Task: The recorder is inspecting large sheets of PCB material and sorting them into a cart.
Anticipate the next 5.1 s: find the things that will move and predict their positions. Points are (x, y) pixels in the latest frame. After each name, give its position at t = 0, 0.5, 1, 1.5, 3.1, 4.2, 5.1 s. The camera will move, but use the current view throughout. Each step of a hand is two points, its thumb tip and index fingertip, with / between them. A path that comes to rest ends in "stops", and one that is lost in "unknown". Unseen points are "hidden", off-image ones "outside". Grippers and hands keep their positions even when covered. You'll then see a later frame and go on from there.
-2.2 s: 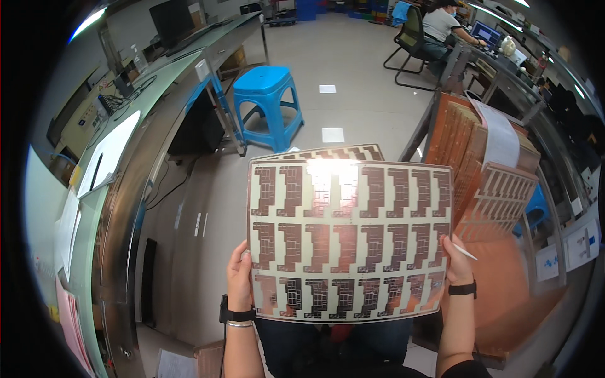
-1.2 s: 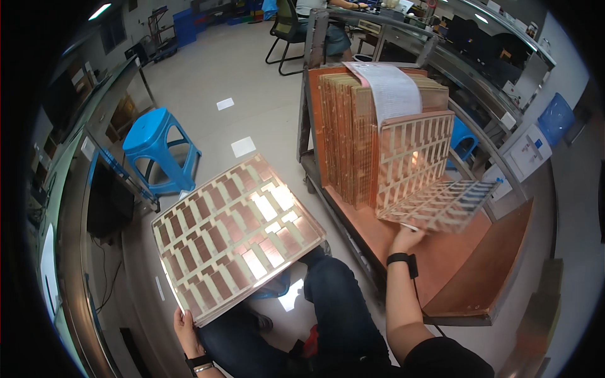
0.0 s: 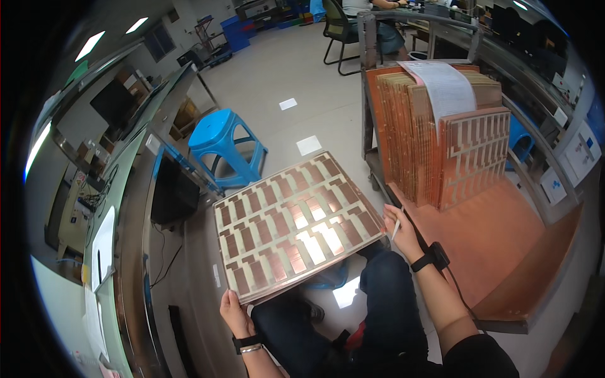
copper-patterned PCB sheet: (298, 227) (288, 227) (315, 233) (315, 253) (305, 257) (292, 244) (298, 257)
white pen-shaped craft knife: (394, 232) (391, 234) (440, 216) (448, 227) (429, 237) (436, 229) (427, 241)
left hand: (230, 292)/(233, 286) (226, 299)/(226, 287) (226, 307)/(230, 292) (208, 291)/(214, 287) (251, 302)/(254, 288) (249, 311)/(254, 297) (235, 313)/(245, 317)
right hand: (385, 221)/(384, 209) (382, 225)/(380, 213) (422, 203)/(408, 196) (434, 208)/(420, 199) (398, 228)/(382, 226) (424, 208)/(402, 201) (404, 227)/(392, 206)

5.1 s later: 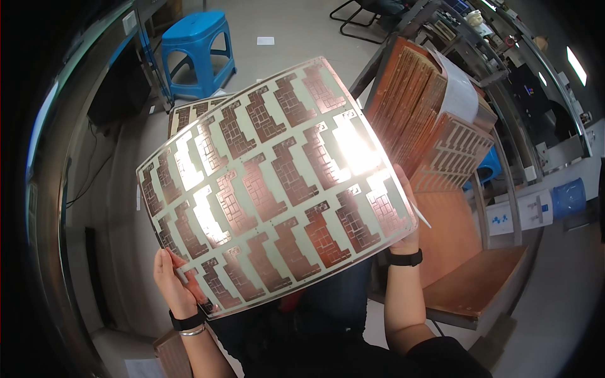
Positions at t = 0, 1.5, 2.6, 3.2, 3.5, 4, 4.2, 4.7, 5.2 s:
copper-patterned PCB sheet: (274, 189) hidden (407, 135) (460, 205) (463, 156) stops
copper-patterned PCB sheet: (192, 113) (192, 113) (192, 113) (192, 113) (192, 113) (251, 158) (253, 155) (291, 156) (253, 141)
white pen-shaped craft knife: (420, 215) hidden (453, 242) (428, 216) (411, 184) (346, 190) (358, 191) (429, 213) (395, 223)
left hand: (163, 250)/(174, 258) (178, 251)/(180, 230) (168, 226)/(167, 209) (173, 225)/(175, 214) (158, 233)/(157, 222) (177, 224)/(173, 215) (168, 223)/(170, 209) (156, 238)/(160, 213) (230, 239)/(230, 210)
right hand: (404, 193)/(391, 168) (431, 193)/(425, 173) (451, 214)/(444, 202) (440, 210)/(453, 215) (406, 171)/(409, 164) (338, 187)/(337, 169) (351, 177)/(354, 161) (414, 190)/(400, 178) (391, 210)/(366, 196)

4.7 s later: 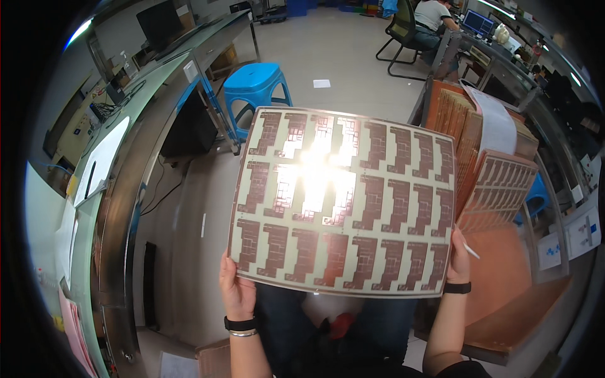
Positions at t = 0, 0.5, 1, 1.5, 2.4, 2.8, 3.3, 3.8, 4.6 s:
copper-patterned PCB sheet: (345, 203) (310, 193) (333, 234) (325, 209) (351, 242) (335, 212) (338, 253) (311, 222) (331, 230)
white pen-shaped craft knife: (470, 250) (434, 260) (452, 249) (471, 258) (463, 255) (476, 246) (482, 251) (443, 255) (454, 256)
left hand: (227, 259)/(232, 241) (291, 266)/(293, 244) (235, 259)/(263, 248) (254, 264)/(254, 242) (235, 265)/(241, 258) (207, 268)/(210, 259) (237, 260)/(231, 244) (248, 264)/(264, 240) (240, 257)/(265, 237)
right hand: (456, 229)/(443, 218) (432, 249)/(410, 236) (432, 232)/(424, 230) (468, 228)/(454, 212) (447, 231)/(433, 225) (465, 226)/(463, 220) (471, 223)/(457, 209) (425, 235)/(420, 218) (433, 237)/(423, 225)

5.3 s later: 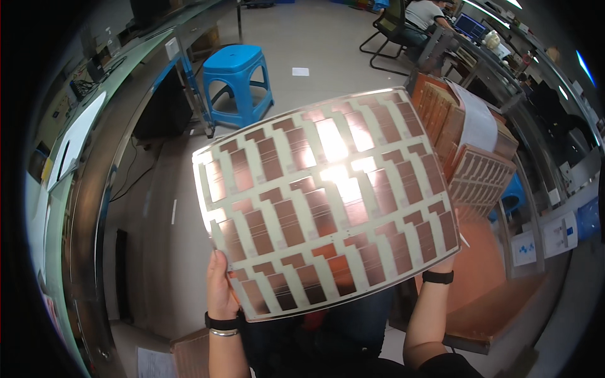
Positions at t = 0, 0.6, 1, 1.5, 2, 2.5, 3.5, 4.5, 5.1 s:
copper-patterned PCB sheet: (326, 203) (359, 200) (358, 212) (511, 180) (480, 236) (478, 183) (459, 189) stops
white pen-shaped craft knife: (463, 240) (446, 245) (433, 245) (489, 269) (440, 242) (442, 213) (300, 277) (305, 318) (300, 320)
left hand: (216, 252)/(227, 240) (198, 253)/(207, 247) (190, 243)/(200, 235) (205, 253)/(206, 242) (226, 253)/(225, 236) (223, 253)/(222, 237) (187, 240)/(192, 217) (198, 243)/(204, 220) (199, 243)/(206, 218)
right hand: (457, 218)/(439, 204) (433, 217)/(415, 201) (418, 228)/(404, 221) (497, 247)/(499, 236) (446, 237)/(455, 241) (435, 204)/(449, 201) (277, 280)/(270, 274) (284, 315)/(272, 312) (280, 319)/(269, 315)

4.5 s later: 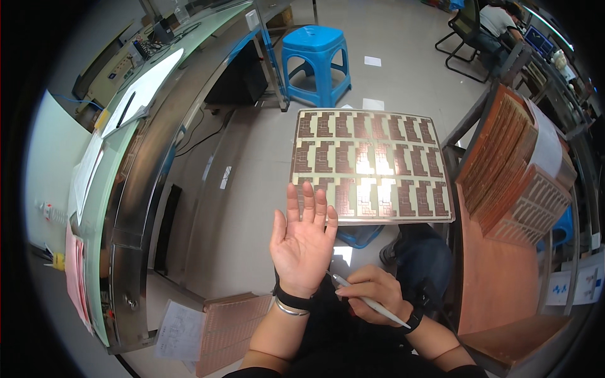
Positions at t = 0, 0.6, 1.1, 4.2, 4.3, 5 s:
white pen-shaped craft knife: (371, 301) (366, 303) (365, 303) (365, 302) (365, 302) (375, 259)
right hand: (349, 296)/(342, 290) (344, 299)/(338, 293) (344, 298)/(338, 293) (345, 295)/(338, 290) (345, 294)/(338, 290) (373, 255)/(365, 238)

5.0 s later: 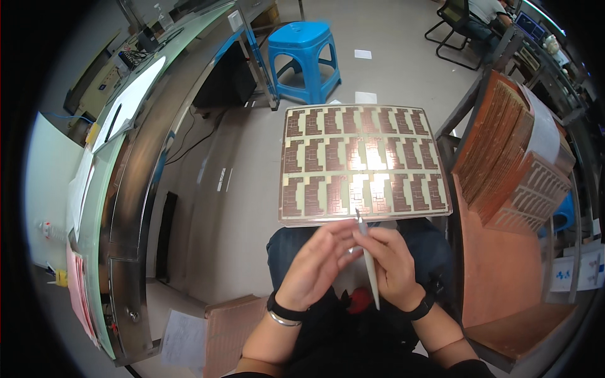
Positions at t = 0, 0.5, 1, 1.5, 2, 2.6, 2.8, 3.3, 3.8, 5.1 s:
white pen-shaped craft knife: (369, 260) (364, 250) (322, 302) (142, 319) (174, 337) (176, 344) (178, 346) (182, 347) (187, 348) (181, 349)
steel desk drawer: (127, 300) (127, 300) (127, 300) (127, 300) (150, 329) (148, 329) (150, 331) (154, 330) (166, 339) (159, 337)
yellow and red snack packet: hidden hidden hidden (122, 319) (122, 319) (139, 322) (131, 320) (144, 313) stops
left hand: (327, 234)/(347, 218) (359, 267)/(362, 260) (320, 301)/(335, 303) (144, 319)/(139, 309) (172, 336)/(169, 325) (172, 341)/(169, 331) (174, 341)/(170, 331) (179, 341)/(172, 333) (186, 342)/(176, 335) (177, 344)/(173, 334)
right hand: (367, 255)/(356, 239) (367, 235)/(355, 229) (330, 226)/(313, 239) (168, 273)/(165, 267) (119, 306)/(112, 303) (138, 324)/(140, 317) (135, 328)/(137, 323) (152, 322)/(155, 322) (150, 322)/(147, 312) (155, 321)/(155, 317)

